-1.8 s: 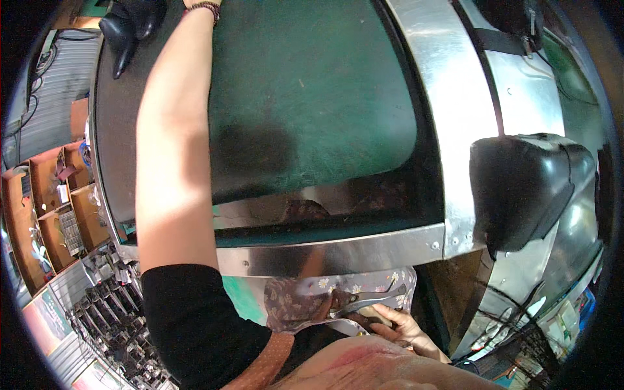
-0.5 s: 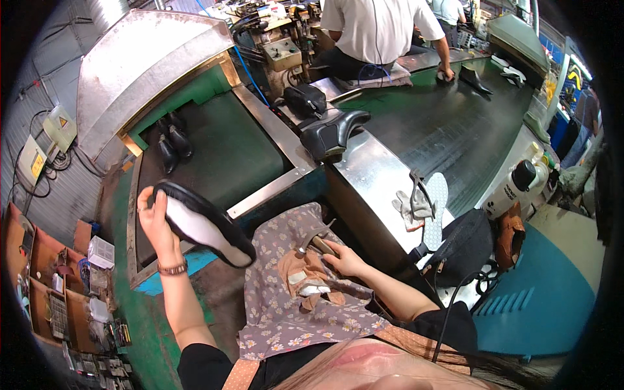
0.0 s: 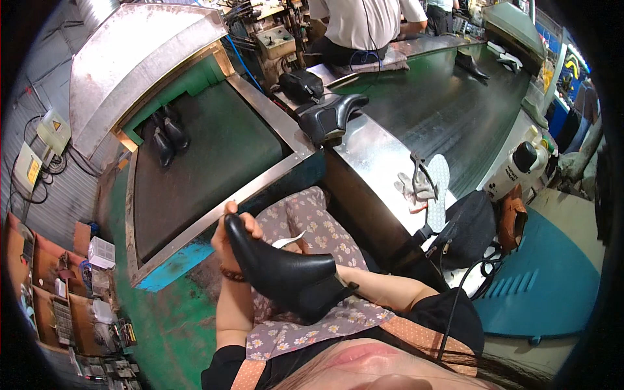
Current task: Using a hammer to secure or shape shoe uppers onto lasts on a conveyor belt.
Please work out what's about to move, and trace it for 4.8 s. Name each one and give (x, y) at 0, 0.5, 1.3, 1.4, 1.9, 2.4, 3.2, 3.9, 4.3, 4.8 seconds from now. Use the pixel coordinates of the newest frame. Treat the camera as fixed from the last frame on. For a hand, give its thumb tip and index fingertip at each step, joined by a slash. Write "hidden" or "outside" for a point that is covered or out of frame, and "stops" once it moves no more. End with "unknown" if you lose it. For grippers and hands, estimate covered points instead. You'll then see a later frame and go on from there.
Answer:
shoemaker's hammer with wooden handle: (291, 242) (325, 250) (329, 226) (330, 210) (316, 205) (305, 219) (293, 223) (290, 216) (312, 210) (320, 209)
black ankle boot on last: (285, 273) (306, 268) (298, 255) (299, 253) (295, 249) (303, 256) (305, 261) (310, 259) (305, 259) (302, 256)
left hand: (216, 218)/(231, 212) (273, 217)/(290, 218) (279, 209)/(286, 210) (278, 209)/(288, 210) (279, 202)/(290, 205) (285, 202)/(295, 210) (271, 197)/(289, 201) (270, 197)/(291, 203) (286, 201)/(295, 202) (288, 205)/(293, 202)
right hand: (301, 268)/(291, 263) (320, 268)/(319, 260) (338, 243)/(335, 229) (341, 232)/(339, 213) (325, 233)/(318, 215) (321, 237)/(307, 221) (305, 236)/(284, 220) (313, 229)/(298, 217) (325, 226)/(315, 208) (332, 230)/(329, 209)

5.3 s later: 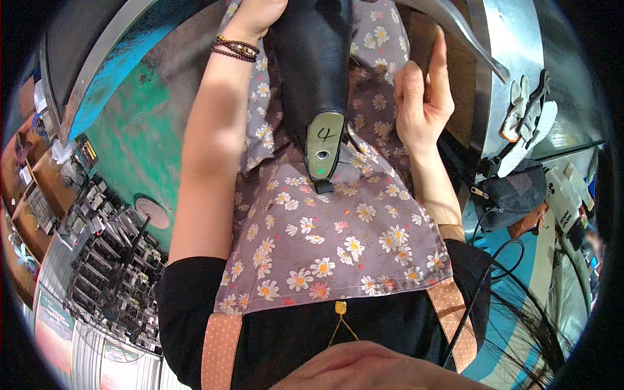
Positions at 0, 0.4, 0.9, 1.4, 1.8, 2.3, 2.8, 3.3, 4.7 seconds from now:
shoemaker's hammer with wooden handle: (434, 19) (437, 24) (383, 38) (403, 25) (379, 50) (419, 47) (362, 80) (411, 55) (385, 79)
black ankle boot on last: (314, 78) (305, 77) (306, 77) (304, 85) (313, 91) (322, 93) (318, 101) (324, 93) (303, 80)
right hand: (400, 63)/(424, 29) (435, 86)/(443, 42) (416, 91)/(407, 46) (419, 95)/(408, 47) (415, 98)/(401, 56) (423, 107)/(418, 66) (400, 121)/(381, 85) (417, 113)/(408, 75) (397, 123)/(398, 83)

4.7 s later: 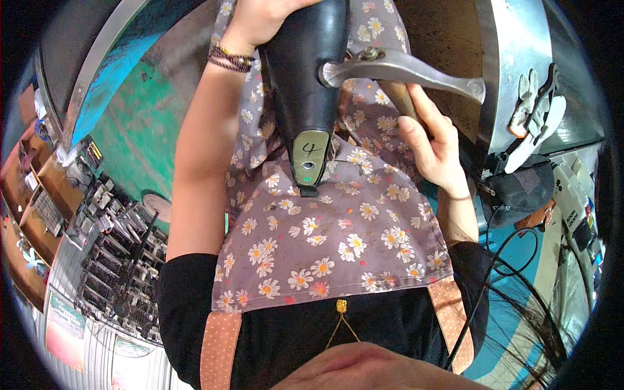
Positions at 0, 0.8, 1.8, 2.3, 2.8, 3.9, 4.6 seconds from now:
shoemaker's hammer with wooden handle: (392, 76) (450, 66) (396, 104) (398, 101) (348, 92) (429, 115) (412, 86)
black ankle boot on last: (306, 78) (334, 71) (329, 70) (325, 84) (336, 60) (335, 78) (332, 76)
left hand: outside (360, 179)/(354, 176) (365, 175)/(351, 165) (370, 174)/(355, 165) (371, 170)/(361, 165) (370, 172)/(356, 169) (368, 165)/(353, 164)
right hand: (404, 121)/(405, 80) (441, 115)/(450, 73) (408, 154)/(409, 119) (413, 156)/(405, 122) (405, 146)/(387, 110) (424, 167)/(429, 131) (419, 137)/(422, 99)

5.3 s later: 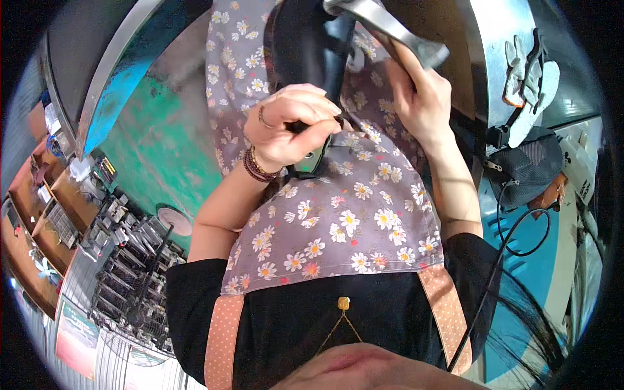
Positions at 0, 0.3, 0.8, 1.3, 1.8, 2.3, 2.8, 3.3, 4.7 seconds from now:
shoemaker's hammer with wooden handle: (382, 27) (405, 22) (379, 18) (354, 26) (382, 41) (355, 30) (357, 28) (359, 37) (334, 27)
black ankle boot on last: (310, 58) (313, 68) (304, 70) (306, 70) (257, 65) (86, 2) (94, 2) hidden hidden
left hand: (337, 122)/(320, 119) (284, 6)/outside outside/(321, 2) outside/(323, 11) outside (53, 71)/(61, 54) (96, 28)/(110, 17) unknown
right hand: (384, 61)/(379, 30) (405, 66)/(418, 32) (383, 67)/(385, 28) (378, 69)/(373, 29) (387, 75)/(395, 44) (363, 58)/(365, 31) (366, 52)/(365, 32) (363, 59)/(365, 39) (344, 47)/(344, 25)

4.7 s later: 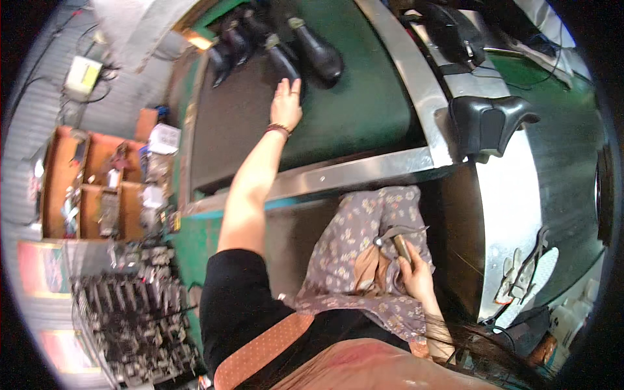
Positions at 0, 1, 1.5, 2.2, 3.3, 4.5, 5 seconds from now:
shoemaker's hammer with wooden handle: (401, 244) (400, 246) (372, 260) (409, 256) (392, 255) (373, 258) (367, 254)
black ankle boot on last: (283, 64) (279, 286) (338, 288) (370, 252) (375, 258) stops
left hand: (294, 103)/(296, 81) (177, 295)/(140, 242) (242, 245)/(282, 220) (367, 204)/(374, 191) (364, 237)/(370, 236) (346, 241)/(352, 241) (334, 240)/(339, 237)
right hand: (402, 260)/(407, 242) (395, 261)/(398, 249) (366, 275)/(358, 270) (400, 285)/(410, 260) (332, 340)/(322, 325) outside/(358, 382) (383, 346)/(375, 335)

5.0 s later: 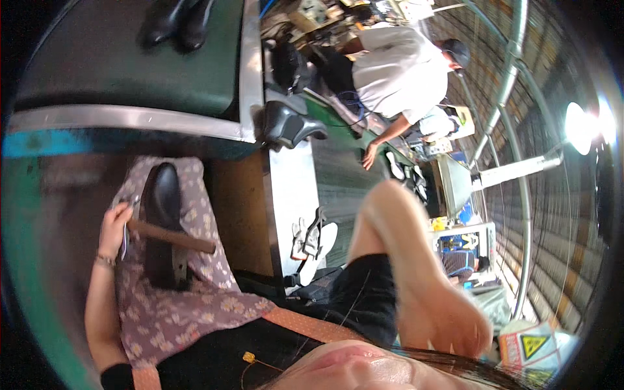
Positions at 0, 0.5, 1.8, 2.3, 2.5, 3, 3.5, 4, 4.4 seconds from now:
shoemaker's hammer with wooden handle: (158, 232) (162, 240) (204, 287) (181, 298) (182, 297) (171, 287) (124, 281) (234, 313) (263, 329)
left hand: (125, 212)/(129, 211) (137, 215)/(139, 209) (206, 270)/(212, 245) (154, 255)/(153, 231) (153, 253)/(154, 231) (143, 251)/(144, 230) (128, 226)/(133, 224) (275, 282)/(276, 281) (283, 311)/(277, 314)
right hand: (271, 243)/(259, 232) (185, 251)/(175, 230) (221, 298)/(217, 295) (292, 344)/(314, 354) (294, 316)/(299, 330) (303, 315)/(300, 325) (293, 320)/(286, 329) (296, 315)/(283, 324) (285, 317)/(279, 330)

